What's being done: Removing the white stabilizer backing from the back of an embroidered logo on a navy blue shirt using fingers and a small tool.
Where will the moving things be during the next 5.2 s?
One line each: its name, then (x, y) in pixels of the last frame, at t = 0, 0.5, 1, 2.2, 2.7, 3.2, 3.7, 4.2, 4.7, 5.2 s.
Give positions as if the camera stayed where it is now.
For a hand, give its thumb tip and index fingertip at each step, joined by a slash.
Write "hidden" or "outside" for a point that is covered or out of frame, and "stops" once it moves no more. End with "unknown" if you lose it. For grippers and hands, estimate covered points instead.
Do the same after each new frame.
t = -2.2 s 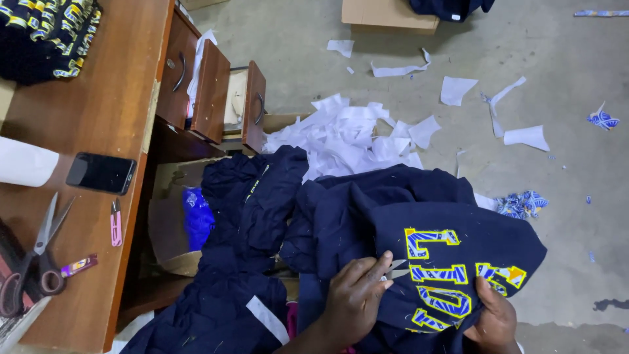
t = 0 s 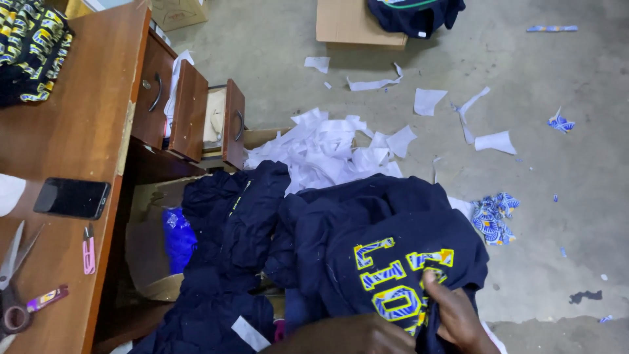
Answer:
small metal thread snips: hidden hidden hidden (367, 273) (368, 275) (366, 271) (370, 270) (374, 267) (384, 254) (392, 256)
navy ISK LIONS shirt: (393, 256) (385, 250) (374, 250) (367, 253) (372, 252) stops
right hand: (425, 275)/(406, 263) (417, 288)/(410, 274) (390, 264)/(395, 267) (392, 269)/(393, 255) (404, 258)/(397, 255) (405, 259)/(397, 252) (406, 259)/(401, 251) (405, 261)/(399, 249) (419, 253)/(411, 244) (417, 249)/(407, 245)

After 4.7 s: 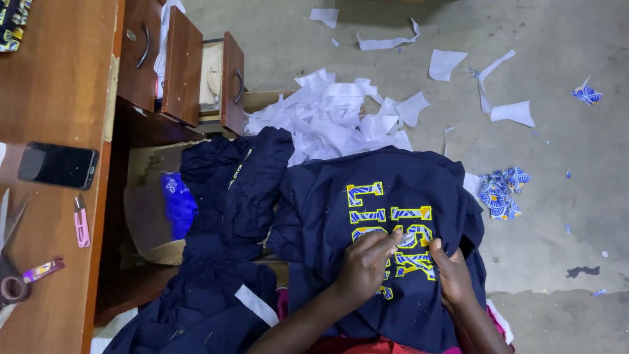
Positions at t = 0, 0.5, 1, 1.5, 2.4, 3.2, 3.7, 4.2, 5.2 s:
small metal thread snips: (401, 240) (410, 243) (409, 242) (413, 283) (432, 273) (431, 276) (433, 277) (429, 277) (361, 259)
left hand: (391, 247)/(400, 230) (399, 251)/(408, 234) (403, 245)/(407, 227) (420, 293)/(427, 269) (425, 280)/(439, 267) (424, 285)/(433, 265) (424, 286)/(436, 271) (425, 289)/(443, 281) (363, 265)/(375, 249)
right hand: (436, 239)/(426, 227) (435, 235)/(423, 228) (434, 238)/(430, 224) (445, 253)/(432, 244) (451, 261)/(445, 251) (450, 265)/(445, 251) (451, 268)/(446, 259) (453, 267)/(451, 268) (438, 290)/(429, 265)

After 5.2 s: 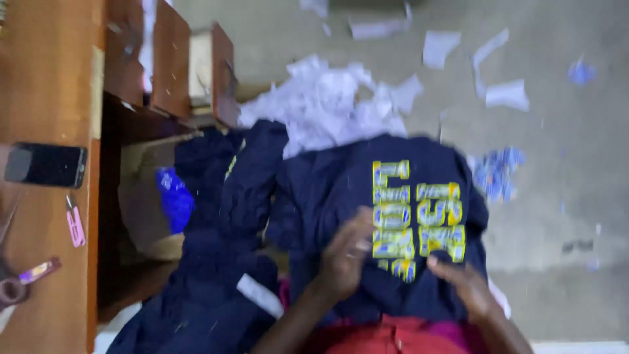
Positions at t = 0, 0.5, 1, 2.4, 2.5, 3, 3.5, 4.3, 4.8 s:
small metal thread snips: (360, 247) (365, 245) (341, 197) (370, 224) (370, 224) (370, 224) (374, 222) (362, 221) (366, 230)
left hand: (362, 253)/(373, 237) (376, 253)/(389, 256) (335, 207)/(339, 184) (355, 226)/(367, 215) (353, 225)/(367, 217) (350, 226)/(365, 216) (357, 227)/(370, 217) (354, 227)/(358, 210) (354, 237)/(361, 224)
right hand: (436, 277)/(426, 253) (406, 261)/(404, 239) (406, 274)/(408, 239) (419, 237)/(414, 229) (419, 236)/(414, 229) (416, 245)/(415, 230) (414, 247)/(415, 230) (424, 222)/(408, 211) (423, 228)/(413, 218)

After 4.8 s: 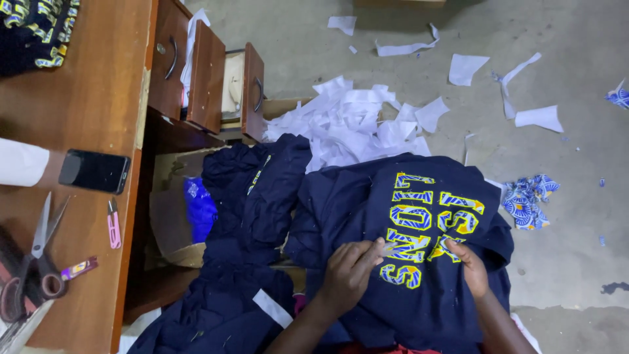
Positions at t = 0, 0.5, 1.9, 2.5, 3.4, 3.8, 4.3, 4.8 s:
small metal thread snips: (389, 249) (394, 245) (401, 257) (349, 242) (254, 197) (189, 207) (238, 222) (303, 242)
navy ISK LIONS shirt: (416, 234) (415, 234) (417, 237) (479, 243) stops
navy ISK LIONS shirt: (268, 189) (268, 189) (268, 189) (268, 189) (269, 180) (238, 189) (242, 236) (391, 247)
left hand: (377, 255)/(384, 243) (381, 251)/(394, 239) (398, 267)/(406, 251) (359, 238)/(363, 224) (257, 192)/(259, 192) (201, 198)/(195, 196) (283, 272)/(295, 285) (336, 252)/(320, 234)
right hand: (448, 246)/(437, 235) (445, 258)/(441, 242) (454, 267)/(439, 247) (447, 290)/(448, 286) unknown

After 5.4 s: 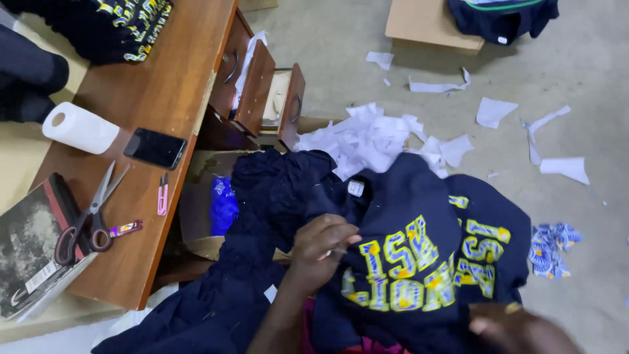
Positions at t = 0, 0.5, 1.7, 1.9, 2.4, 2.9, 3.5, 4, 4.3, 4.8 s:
small metal thread snips: (334, 253) (329, 274) (371, 209) (385, 196) (373, 193) (363, 190) (380, 152) (396, 236) (409, 307) (404, 244)
navy ISK LIONS shirt: (398, 261) (405, 250) (398, 244) (401, 242) (397, 238) (400, 242) (406, 248) (405, 245) (398, 248) (401, 250)
left hand: (357, 238)/(357, 233) (343, 252)/(342, 228) (382, 224)/(391, 209) (374, 205)/(383, 191) (403, 300)/(422, 315) (357, 200)/(367, 198) (393, 150)/(400, 142) (403, 255)/(413, 254) (415, 308)/(436, 302) (415, 253)/(399, 222)
right hand: (476, 326)/(472, 305) (442, 212)/(478, 242) (449, 271)/(443, 262) (436, 266)/(432, 262) (418, 276)/(423, 249) (420, 266)/(415, 249) (426, 288)/(418, 264) (431, 285)/(422, 268) (450, 255)/(420, 254) (448, 246)/(442, 239)

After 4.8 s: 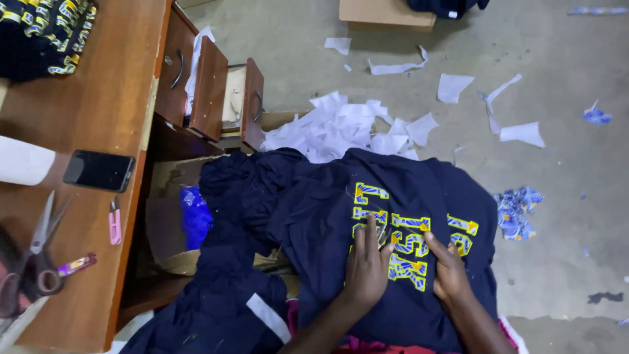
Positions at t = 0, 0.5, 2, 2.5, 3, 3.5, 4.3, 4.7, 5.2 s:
small metal thread snips: (379, 239) (411, 241) (400, 229) (405, 232) (400, 237) (402, 234) (404, 247) (401, 241) (411, 246)
left hand: (392, 247)/(372, 217) (405, 249)/(406, 232) (390, 239)/(393, 227) (397, 237)/(402, 231) (393, 246)/(394, 229) (392, 245)/(397, 231) (394, 252)/(399, 242) (394, 249)/(398, 235) (398, 251)/(406, 241)
right hand: (423, 234)/(417, 228) (437, 227)/(427, 238) (433, 244)/(423, 234) (431, 245)/(431, 227) (437, 237)/(437, 238) (438, 241)/(437, 238) (435, 235)/(440, 233) (435, 237)/(440, 236) (434, 233)/(431, 223)

